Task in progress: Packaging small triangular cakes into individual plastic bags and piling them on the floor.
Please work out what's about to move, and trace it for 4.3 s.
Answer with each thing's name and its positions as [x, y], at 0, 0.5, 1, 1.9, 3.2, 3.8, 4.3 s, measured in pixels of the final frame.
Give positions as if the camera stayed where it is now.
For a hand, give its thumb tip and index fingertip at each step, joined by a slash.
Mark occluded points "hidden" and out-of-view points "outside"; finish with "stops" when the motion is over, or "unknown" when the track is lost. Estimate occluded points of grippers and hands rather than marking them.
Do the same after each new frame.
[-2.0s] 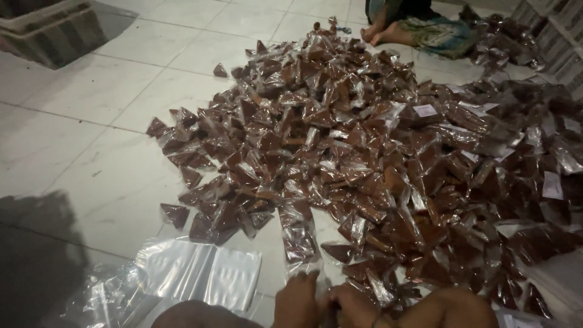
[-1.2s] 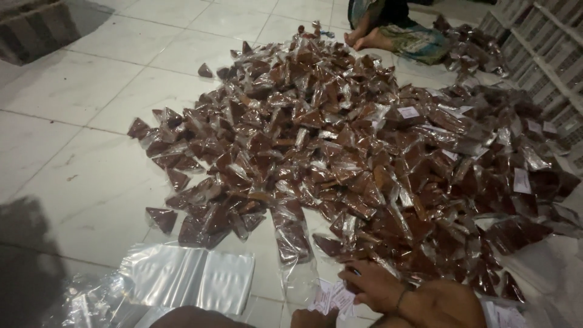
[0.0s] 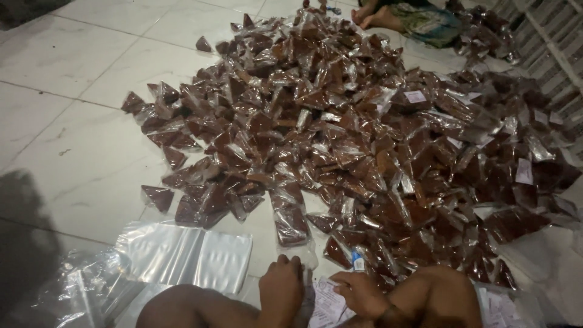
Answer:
clear plastic bag of cakes: [292, 228] [287, 226] [293, 229] [288, 231] [284, 216] stops
small printed paper label: [326, 288] [302, 269] [300, 253] [288, 229] [286, 218] stops
wrapped triangular brown cake: hidden hidden hidden hidden [334, 161] [277, 229] [286, 237]
wrapped triangular brown cake: hidden hidden hidden hidden hidden [354, 115] [348, 232]
left hand: [299, 272]/[294, 270] [290, 277]/[283, 262] [310, 286]/[302, 286] [304, 278]/[297, 255] [306, 241]/[289, 222] [251, 212]/[276, 201] [265, 216]/[284, 212]
right hand: [340, 289]/[335, 286] [308, 272]/[307, 274] [308, 263]/[309, 263] [306, 258]/[304, 247] [332, 169]/[334, 168] [357, 127]/[345, 118] [366, 222]/[345, 213]

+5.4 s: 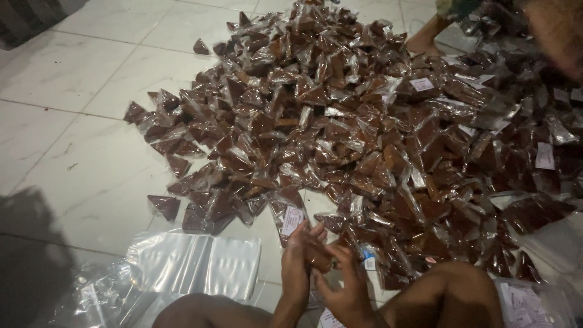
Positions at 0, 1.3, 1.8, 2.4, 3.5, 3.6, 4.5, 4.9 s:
clear plastic bag of cakes: [291, 219] [294, 229] [297, 229] [295, 230] [296, 232] [296, 234] [345, 283] [342, 302]
small printed paper label: [292, 220] [294, 223] [297, 221] [295, 222] [293, 227] [289, 222] [345, 264] hidden
wrapped triangular brown cake: [310, 251] [331, 279] [318, 262] [309, 252] [311, 251] [309, 251] hidden hidden
wrapped triangular brown cake: [320, 258] [339, 282] [326, 264] [316, 257] [318, 260] [317, 259] hidden hidden
left hand: [292, 240]/[309, 223] [312, 291]/[314, 270] [339, 285]/[339, 257] [331, 277]/[325, 249] [312, 274]/[297, 250] [307, 261]/[301, 236] [328, 290]/[325, 260] [326, 294]/[329, 267]
right hand: [316, 275]/[328, 249] [342, 292]/[340, 264] [338, 278]/[342, 264] [337, 263]/[323, 246] [324, 264]/[326, 235] [328, 269]/[333, 242] [353, 325]/[358, 315] [348, 327]/[347, 310]

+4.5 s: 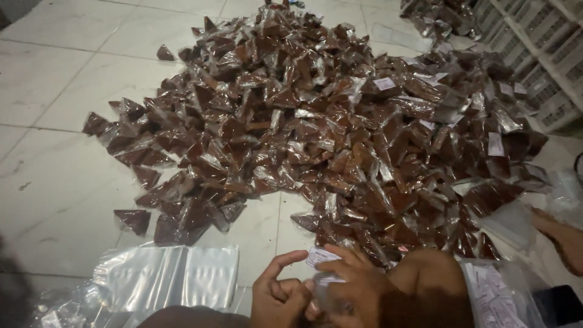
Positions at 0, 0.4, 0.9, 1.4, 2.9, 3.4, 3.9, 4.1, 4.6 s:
clear plastic bag of cakes: [323, 278] [321, 297] [313, 291] [339, 295] [339, 302] [336, 296] [325, 290] [330, 288] [332, 299]
left hand: [305, 285]/[302, 256] [304, 289]/[306, 263] [299, 290]/[290, 247] [329, 295]/[325, 305] [328, 301]/[325, 305] [333, 304]/[334, 300] [330, 289]/[318, 276] [329, 289]/[327, 286] [327, 289]/[331, 296]
right hand: [331, 317]/[335, 307] [327, 320]/[326, 303] [490, 252]/[472, 230] [550, 232]/[535, 214] unknown

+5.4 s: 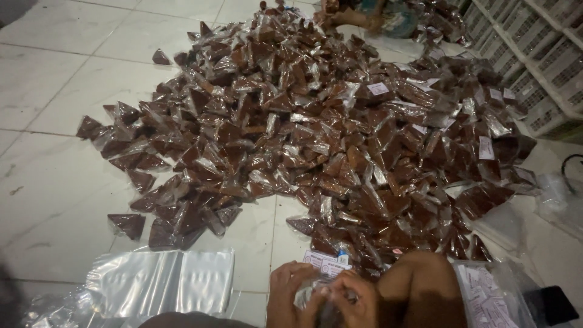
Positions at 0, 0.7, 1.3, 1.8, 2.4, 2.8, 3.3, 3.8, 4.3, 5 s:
clear plastic bag of cakes: [319, 299] [315, 295] [322, 297] [326, 296] [330, 296] [331, 287] [311, 243] [432, 99] stops
small printed paper label: hidden hidden hidden hidden hidden hidden [311, 253] [427, 90] stops
small pink stapler: [397, 251] [393, 243] [390, 239] [355, 239] [342, 245] [340, 243] [399, 245] hidden hidden hidden
clear plastic bag: hidden hidden hidden hidden hidden hidden hidden [194, 268] [196, 272] [271, 252]
left hand: [322, 292]/[318, 277] [292, 270]/[296, 275] [305, 272]/[308, 280] [315, 271]/[316, 279] [327, 273]/[324, 275] [307, 292]/[304, 288] [310, 257]/[304, 244] [224, 282]/[198, 277] [207, 282]/[202, 281] [289, 268]/[279, 267]
right hand: [327, 295]/[330, 301] [406, 242]/[406, 232] [382, 238]/[385, 237] [352, 220]/[343, 232] [338, 239]/[332, 257] [338, 233]/[335, 240] [338, 265]/[331, 235] [371, 212]/[365, 195] [313, 297]/[304, 282] [307, 261]/[295, 245]

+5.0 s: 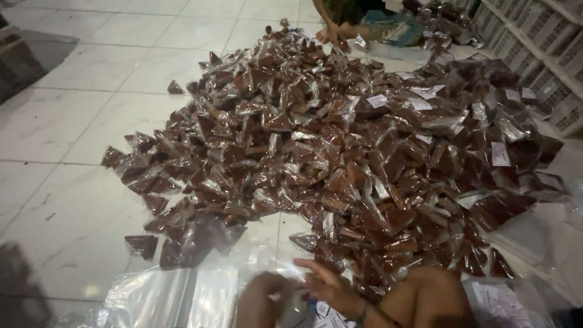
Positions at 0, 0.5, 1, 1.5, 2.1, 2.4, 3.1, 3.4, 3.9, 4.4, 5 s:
clear plastic bag: [269, 273] [308, 289] [281, 264] [278, 269] [266, 258] [262, 260] [263, 254] [264, 253] [257, 255] [259, 257] [262, 257]
wrapped triangular brown cake: hidden hidden hidden hidden [325, 244] [327, 249] [316, 265] [312, 278] [301, 270] stops
wrapped triangular brown cake: [304, 241] [304, 241] [304, 241] [304, 241] [304, 241] [304, 241] [304, 241] [304, 241] [304, 241] [304, 222] [322, 238]
left hand: [288, 290]/[277, 289] [277, 302]/[276, 282] [308, 301]/[286, 268] [287, 300]/[282, 301] [284, 278]/[281, 274] [291, 287]/[291, 286] [290, 279]/[286, 272] [283, 286]/[286, 279] [277, 283]/[279, 279] [280, 288]/[286, 285] [282, 288]/[289, 283]
right hand: [303, 283]/[294, 267] [335, 284]/[330, 290] [292, 273]/[292, 271] [292, 272]/[293, 269] [316, 262]/[316, 237] [324, 259]/[320, 237] [317, 258]/[312, 240] [308, 275]/[307, 258] [296, 263]/[298, 247] [310, 232]/[305, 218] [328, 254]/[320, 219]

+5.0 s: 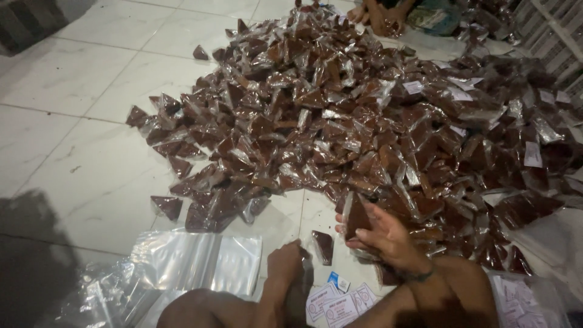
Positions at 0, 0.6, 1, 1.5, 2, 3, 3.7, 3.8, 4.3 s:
clear plastic bag: [281, 231] [285, 232] [276, 224] [282, 228] [292, 230] [295, 215] [280, 212] stops
wrapped triangular brown cake: [322, 246] [313, 248] [313, 238] [315, 250] [311, 250] hidden hidden hidden hidden
wrapped triangular brown cake: [355, 217] [309, 242] [314, 232] [319, 245] [313, 245] hidden hidden hidden hidden
wrapped triangular brown cake: hidden hidden hidden hidden hidden [404, 170] [293, 240] [294, 238] [306, 244]
wrapped triangular brown cake: hidden hidden hidden hidden hidden hidden [353, 188] [367, 179] [332, 224]
left hand: [299, 262]/[306, 258] [309, 263]/[312, 256] [297, 250]/[285, 236] [307, 253]/[310, 238] [312, 260]/[310, 257] [323, 243]/[322, 222] [266, 221]/[299, 207] [268, 220]/[301, 206] [288, 226]/[309, 223]
right hand: [361, 233]/[352, 199] [318, 247]/[317, 236] [321, 245]/[312, 225] [321, 264]/[320, 237] [328, 259]/[310, 232] [397, 191]/[388, 172] [353, 191]/[353, 176] [360, 188]/[365, 174] [340, 238]/[338, 214]

